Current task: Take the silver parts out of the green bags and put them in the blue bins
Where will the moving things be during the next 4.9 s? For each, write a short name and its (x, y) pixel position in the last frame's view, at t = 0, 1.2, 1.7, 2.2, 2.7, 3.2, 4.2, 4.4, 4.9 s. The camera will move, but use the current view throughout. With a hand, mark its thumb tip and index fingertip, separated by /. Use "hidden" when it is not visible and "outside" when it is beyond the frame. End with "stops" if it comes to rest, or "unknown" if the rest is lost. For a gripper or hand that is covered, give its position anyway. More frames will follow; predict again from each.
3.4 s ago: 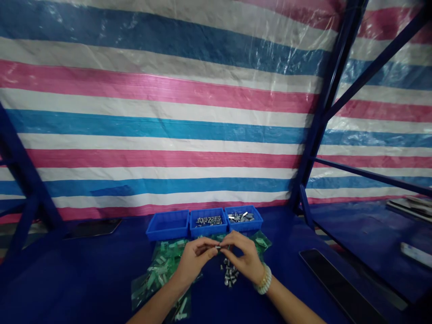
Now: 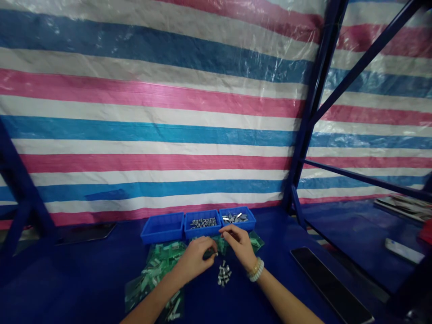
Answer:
small silver part: (216, 254) (212, 245) hidden hidden hidden hidden hidden hidden hidden
left hand: (211, 256)/(218, 254) (212, 250)/(212, 247) (211, 241)/(216, 235) (214, 264)/(220, 266) (210, 246)/(210, 245) (213, 249)/(212, 246) (221, 271)/(223, 274) (217, 263)/(220, 267) (212, 246)/(211, 248)
right hand: (223, 233)/(219, 234) (214, 247)/(210, 252) (225, 234)/(218, 235) (224, 234)/(218, 235) (215, 248)/(209, 246) (214, 244)/(214, 247) (223, 233)/(219, 231) (223, 235)/(218, 233) (215, 248)/(212, 247)

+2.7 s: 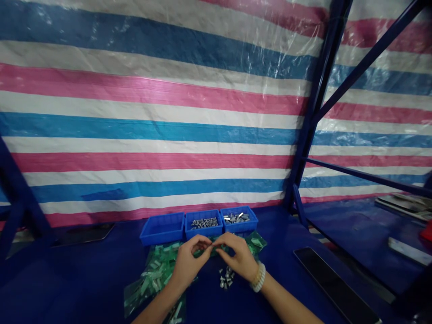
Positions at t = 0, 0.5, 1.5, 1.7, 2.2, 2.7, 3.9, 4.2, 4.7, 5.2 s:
small silver part: hidden hidden hidden hidden hidden hidden (220, 274) (211, 245) (211, 248) (216, 249)
left hand: (212, 247)/(212, 246) (216, 251)/(215, 247) (223, 273)/(225, 276) (220, 264)/(222, 268) (215, 247)/(213, 249) (216, 251)/(216, 249) (221, 276)/(224, 276) (211, 246)/(212, 245) (211, 250)/(210, 241) (216, 255)/(214, 247)
right hand: (218, 249)/(212, 248) (217, 246)/(216, 248) (226, 233)/(222, 231) (225, 235)/(221, 234) (218, 249)/(215, 248) (217, 249)/(214, 254) (227, 233)/(221, 237) (224, 238)/(219, 238) (218, 252)/(209, 250) (219, 247)/(217, 249)

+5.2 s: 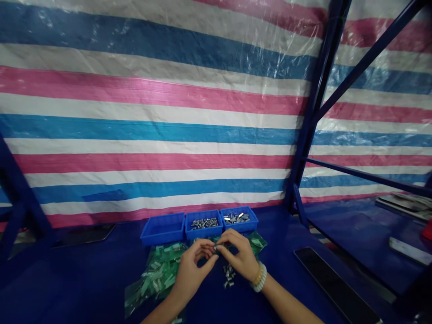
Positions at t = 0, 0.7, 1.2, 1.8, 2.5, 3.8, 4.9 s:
left hand: (216, 255)/(214, 247) (218, 253)/(221, 249) (215, 250)/(216, 253) (218, 252)/(213, 247) (205, 223)/(209, 213) (216, 244)/(216, 246) (214, 239)/(219, 234)
right hand: (219, 247)/(217, 249) (227, 232)/(221, 238) (223, 242)/(218, 237) (219, 246)/(217, 248) (224, 235)/(219, 234) (219, 246)/(214, 245) (230, 235)/(221, 227)

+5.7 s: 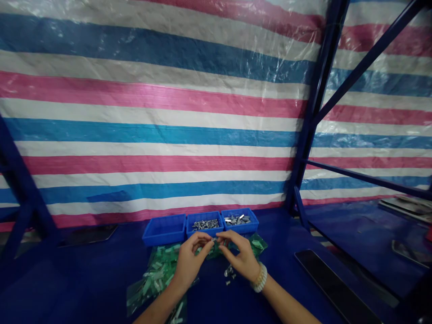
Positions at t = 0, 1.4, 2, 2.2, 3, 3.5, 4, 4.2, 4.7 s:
small silver part: hidden (227, 284) (215, 250) (215, 247) hidden hidden hidden hidden hidden
left hand: (213, 243)/(211, 241) (228, 287)/(229, 285) (215, 250)/(215, 251) (216, 251)/(215, 246) (208, 225)/(209, 221) (227, 278)/(230, 275) (216, 248)/(216, 242) stops
right hand: (222, 247)/(216, 237) (231, 233)/(225, 237) (218, 251)/(215, 252) (218, 248)/(217, 250) (222, 241)/(216, 239) (228, 234)/(223, 235) (221, 246)/(216, 242) (220, 249)/(215, 248) (218, 247)/(215, 254)

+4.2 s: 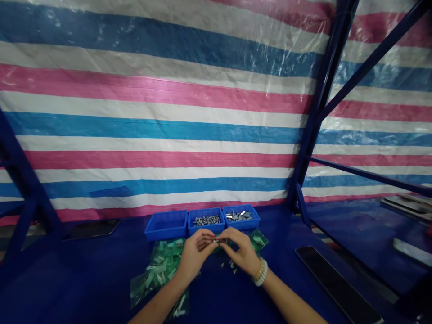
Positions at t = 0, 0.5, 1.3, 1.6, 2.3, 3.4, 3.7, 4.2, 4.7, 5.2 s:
small silver part: hidden hidden (218, 253) (217, 238) (218, 239) hidden hidden hidden hidden hidden
left hand: (218, 244)/(214, 238) (217, 241)/(217, 238) (218, 250)/(221, 252) (214, 240)/(216, 236) (217, 242)/(217, 241) (220, 245)/(216, 242) (220, 247)/(214, 243) (221, 243)/(219, 242) (207, 215)/(209, 216) (212, 237)/(216, 236)
right hand: (221, 243)/(216, 242) (220, 242)/(216, 248) (228, 234)/(221, 233) (221, 243)/(216, 238) (219, 241)/(216, 249) (225, 237)/(219, 231) (221, 245)/(217, 244) (220, 239)/(219, 245) (224, 235)/(217, 231) (233, 225)/(228, 224)

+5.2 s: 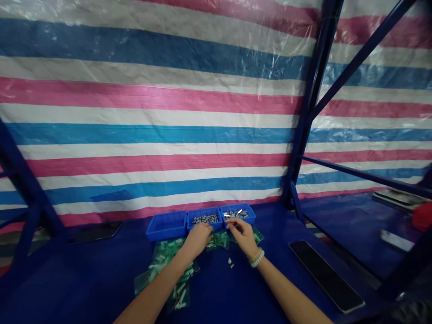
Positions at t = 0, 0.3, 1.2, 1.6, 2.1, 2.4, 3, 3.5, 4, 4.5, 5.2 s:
small silver part: (229, 261) (229, 261) (229, 261) (229, 261) (216, 242) (215, 235) (216, 239) hidden hidden hidden hidden
small silver part: (232, 266) (232, 266) (232, 266) (232, 266) (232, 266) (232, 266) (232, 266) (232, 266) (230, 263) (214, 234) (217, 233)
left hand: (210, 236)/(214, 235) (212, 231)/(215, 230) (212, 236)/(215, 233) (219, 246)/(225, 243) (215, 245)/(219, 243) (213, 239)/(216, 236) (217, 242)/(215, 238) (206, 216)/(209, 214) (229, 267)/(234, 268) (215, 238)/(213, 236) (215, 233)/(215, 231)
right hand: (229, 224)/(224, 223) (227, 227)/(221, 227) (216, 237)/(212, 244) (231, 221)/(226, 224) (228, 227)/(222, 227) (219, 239)/(213, 232) (219, 240)/(216, 240) (223, 231)/(216, 232) (234, 221)/(228, 221) (218, 239)/(214, 236) (215, 240)/(212, 247)

